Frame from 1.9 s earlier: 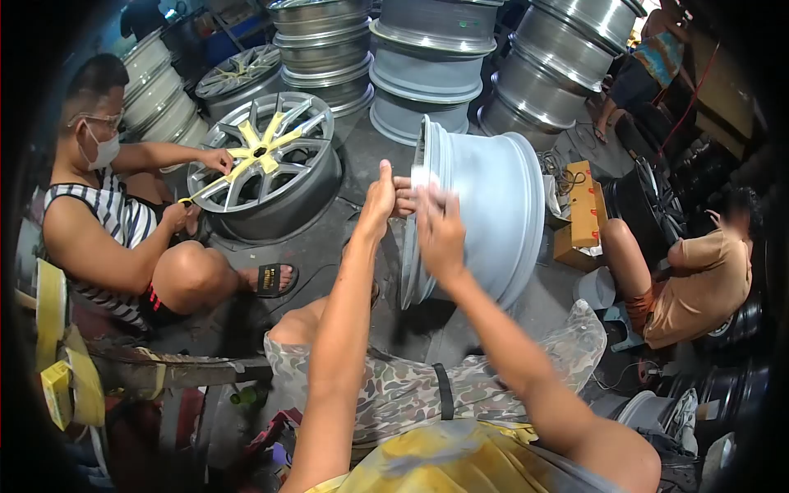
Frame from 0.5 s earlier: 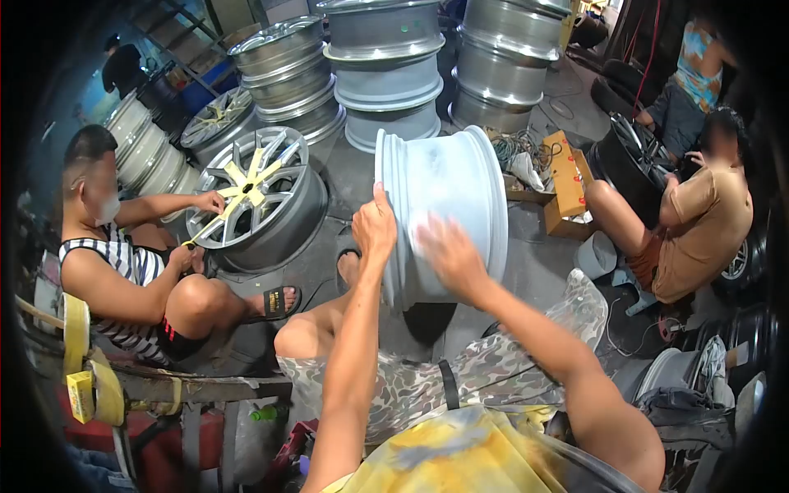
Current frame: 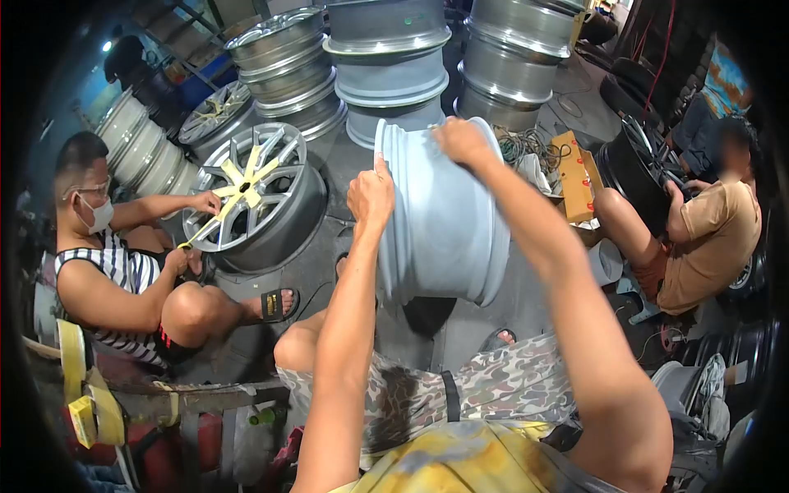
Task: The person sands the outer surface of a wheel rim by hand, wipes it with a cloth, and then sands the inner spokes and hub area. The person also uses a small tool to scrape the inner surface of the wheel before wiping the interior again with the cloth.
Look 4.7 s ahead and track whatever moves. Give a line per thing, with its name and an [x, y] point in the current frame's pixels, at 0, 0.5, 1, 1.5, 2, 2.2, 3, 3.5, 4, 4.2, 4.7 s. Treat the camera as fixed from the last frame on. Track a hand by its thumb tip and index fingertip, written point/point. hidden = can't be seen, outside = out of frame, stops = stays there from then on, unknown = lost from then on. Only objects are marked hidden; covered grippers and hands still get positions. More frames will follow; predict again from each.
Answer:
grey primed wheel rim: [441, 210] [442, 195] [438, 205] [447, 252] [452, 239] [444, 217] [412, 196] [423, 206] [425, 204] [429, 204] [455, 220]
small white cloth: [434, 127] [471, 158] [491, 229] [511, 305] hidden hidden hidden [399, 225] [400, 227] [400, 229] [432, 253]
left hand: [380, 151]/[377, 179] [415, 146]/[383, 158] [406, 156]/[373, 178] [486, 222]/[448, 189] [482, 214]/[485, 178] [446, 169]/[442, 155] [386, 163]/[383, 145] [405, 169]/[400, 152] [403, 170]/[399, 152] [408, 171]/[404, 154] [412, 191]/[424, 161]
right hand: [433, 129]/[448, 130] [489, 175]/[484, 155] [500, 252]/[501, 231] [508, 303]/[494, 304] [458, 272]/[434, 270] [388, 252]/[375, 260] [340, 277]/[334, 280] [397, 233]/[394, 226] [397, 232]/[398, 230] [398, 234]/[402, 238] [428, 254]/[420, 259]

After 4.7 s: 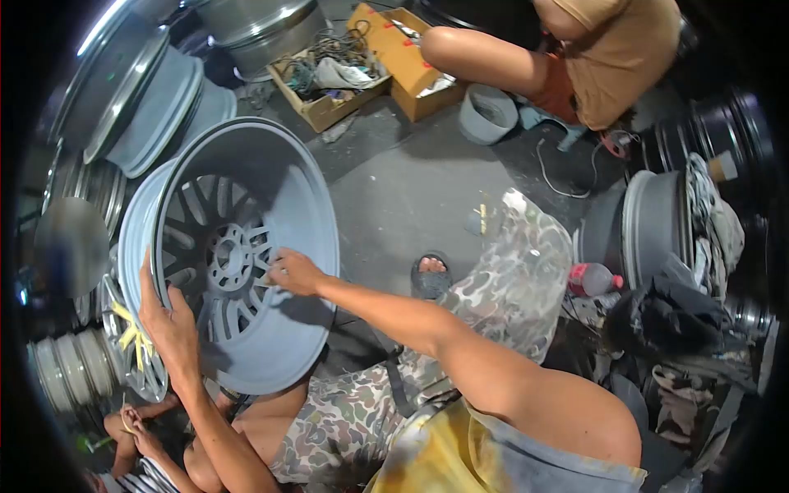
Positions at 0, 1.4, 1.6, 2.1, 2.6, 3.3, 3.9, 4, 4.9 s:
grey primed wheel rim: [232, 255] [186, 290] [178, 304] [178, 298] [178, 294] [193, 276] [209, 273] [213, 267] [189, 286]
small white cloth: [266, 276] [392, 263] stops
thin yellow-handled scraper knife: [482, 218] [291, 260] [234, 257] [225, 283] [224, 283] [225, 276] [423, 211] [432, 198] [437, 212]
grey sandpaper piece: [473, 223] [473, 223] [473, 223] [473, 223] [473, 223] [473, 223] [473, 223] [473, 223] [351, 232]
left hand: [167, 284]/[151, 245] [142, 273]/[131, 256] [147, 271]/[135, 250] [150, 270]/[138, 248] [154, 268]/[141, 246] [161, 259]/[149, 239] [148, 265]/[133, 246] [149, 267]/[133, 249] [141, 270]/[125, 246]
right hand: [270, 273]/[271, 280] [308, 252]/[309, 246] [247, 249]/[252, 244] [229, 268]/[237, 280] [230, 270]/[240, 279] [228, 266]/[237, 274] [418, 206]/[429, 199] [423, 214]/[431, 201] [351, 219]/[349, 217]

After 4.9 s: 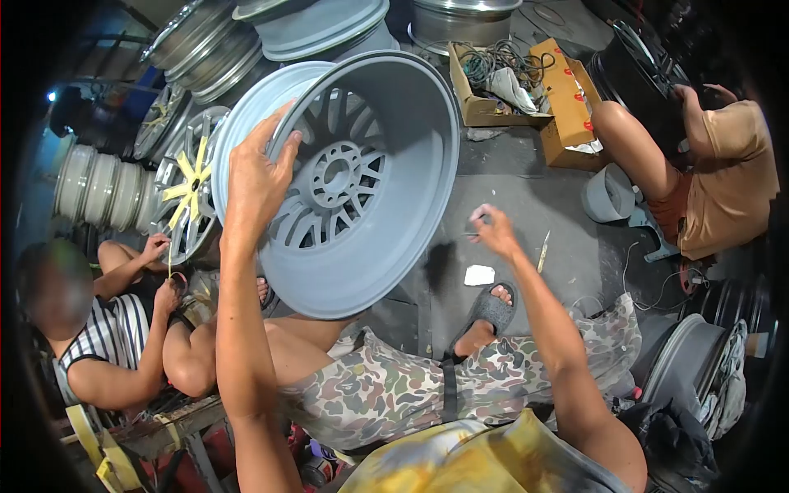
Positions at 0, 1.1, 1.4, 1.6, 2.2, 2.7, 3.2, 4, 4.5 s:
grey primed wheel rim: [338, 180] [323, 178] [322, 175] [322, 177] [331, 172] [350, 163] [364, 149] [362, 127] [339, 136]
grey sandpaper piece: [475, 227] [350, 169] [340, 174] [347, 183] [348, 172] [346, 196] [498, 180] [487, 197] [487, 197]
purple sandpaper piece: hidden hidden hidden hidden hidden hidden hidden [501, 100] [435, 156]
left hand: [294, 132]/[292, 99] [296, 137]/[294, 105] [303, 134]/[301, 101] [302, 139]/[302, 105] [306, 133]/[306, 100] [303, 132]/[303, 102] [282, 123]/[274, 115] [264, 110]/[254, 119] [280, 109]/[275, 101]
right hand: [473, 216]/[472, 214] [359, 179]/[361, 173] [336, 180]/[337, 190] [354, 186]/[356, 187] [347, 160]/[346, 168] [346, 193]/[349, 193] [496, 165]/[503, 168] [502, 108]/[502, 102] [443, 151]/[443, 149]

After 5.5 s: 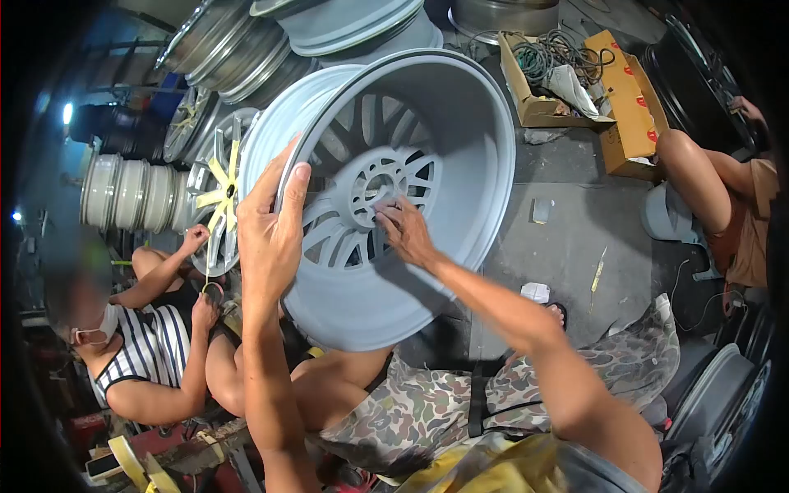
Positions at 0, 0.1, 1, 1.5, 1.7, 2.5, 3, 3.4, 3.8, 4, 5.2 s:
grey primed wheel rim: [378, 195] [382, 192] [377, 199] [365, 206] [363, 204] [356, 216] [359, 215] [357, 216] [350, 220] [351, 219] [363, 216]
purple sandpaper piece: [383, 206] [375, 204] [391, 222] [369, 231] [381, 228] [372, 198] [391, 186] [378, 236] [358, 192] [378, 211] [345, 217]
left hand: [303, 164]/[297, 142] [306, 165]/[300, 143] [312, 138]/[300, 122] [305, 144]/[297, 127] [297, 143]/[289, 127] [298, 160]/[291, 137] [306, 158]/[296, 134] [306, 160]/[299, 140] [313, 164]/[307, 142] [313, 164]/[308, 143] [318, 160]/[309, 138]
right hand: [380, 220]/[374, 208] [370, 216]/[366, 203] [383, 224]/[383, 209] [371, 235]/[371, 215] [383, 227]/[380, 209] [394, 191]/[396, 192] [396, 168]/[388, 169] [382, 198]/[393, 213] [375, 184]/[386, 174] [387, 194]/[404, 200] [372, 202]/[354, 198]

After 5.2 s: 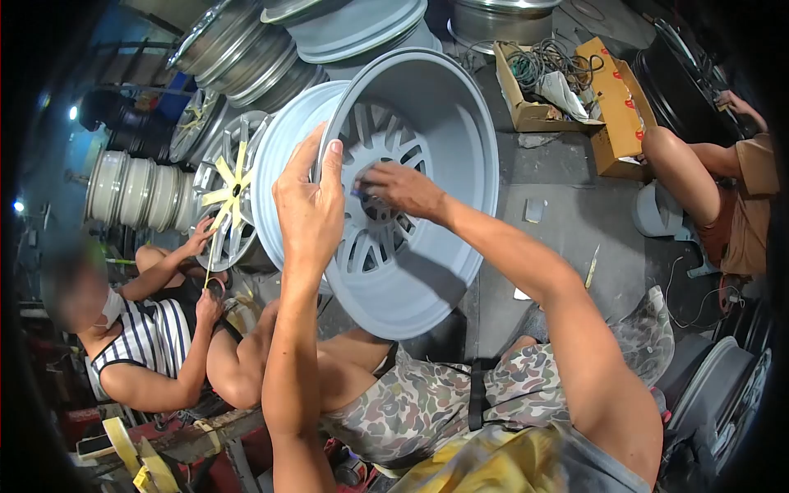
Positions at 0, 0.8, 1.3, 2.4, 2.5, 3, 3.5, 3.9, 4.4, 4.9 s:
grey primed wheel rim: [375, 192] [370, 195] [369, 201] [377, 189] [373, 190] [375, 209] [379, 192] [375, 187] [370, 197] [363, 206]
grey sandpaper piece: [535, 210] [535, 210] [535, 210] [535, 210] [535, 210] [535, 210] [527, 208] [453, 163] [467, 170] [480, 178]
purple sandpaper piece: [360, 190] [386, 188] [395, 215] [404, 264] [367, 284] [549, 220] [581, 267] stops
left hand: [338, 140]/[329, 124] [335, 147]/[326, 128] [325, 146]/[317, 127] [331, 176]/[331, 122] [328, 176]/[328, 123] [333, 165]/[331, 120] [326, 159]/[310, 131] [318, 158]/[309, 124] [340, 154]/[328, 123] [318, 185]/[313, 128]
right hand: [378, 194]/[361, 189] [390, 181]/[387, 183] [402, 200]/[401, 207] [401, 270]/[399, 270] [376, 273]/[370, 282] [547, 214]/[548, 213] [521, 213]/[530, 198] [469, 172]/[456, 156] [325, 225]/[318, 227] [498, 185]/[481, 174]

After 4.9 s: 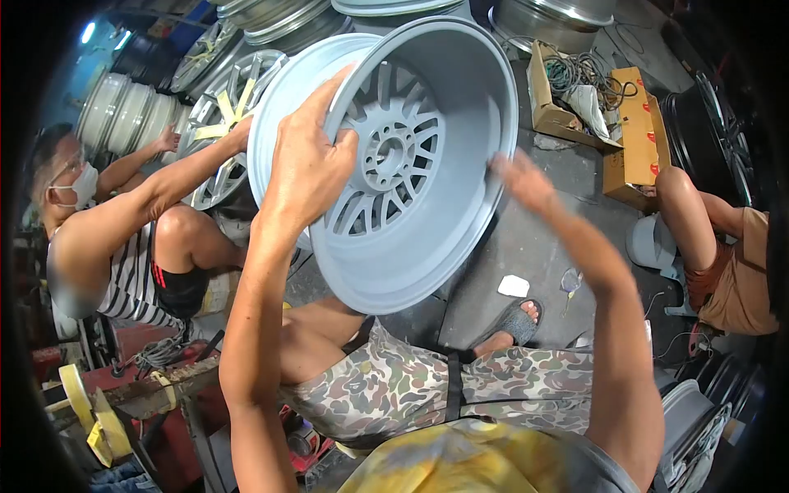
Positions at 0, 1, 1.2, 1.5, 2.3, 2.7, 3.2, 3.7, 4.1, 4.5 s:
grey primed wheel rim: [385, 163] [392, 143] [397, 141] [398, 143] [408, 142] [417, 142] [415, 131] [418, 134] [419, 135] [411, 136]
grey sandpaper piece: [496, 165] [407, 229] [376, 168] [402, 108] [385, 201] [436, 105] [449, 126] [428, 86] [412, 91] [389, 81]
left hand: [340, 128]/[350, 66] [373, 93]/[371, 58] [379, 93]/[367, 65] [390, 91]/[378, 59] [392, 95]/[382, 62] [396, 95]/[386, 63] [393, 96]/[383, 62] [393, 100]/[386, 62] [383, 95]/[380, 56] [372, 89]/[365, 55]
right hand: [507, 177]/[492, 162] [403, 233]/[403, 229] [367, 167]/[355, 178] [395, 123]/[391, 115] [385, 192]/[376, 191] [433, 108]/[424, 109] [450, 121]/[442, 125] [422, 91]/[423, 95] [404, 99]/[408, 101] [379, 91]/[382, 91]

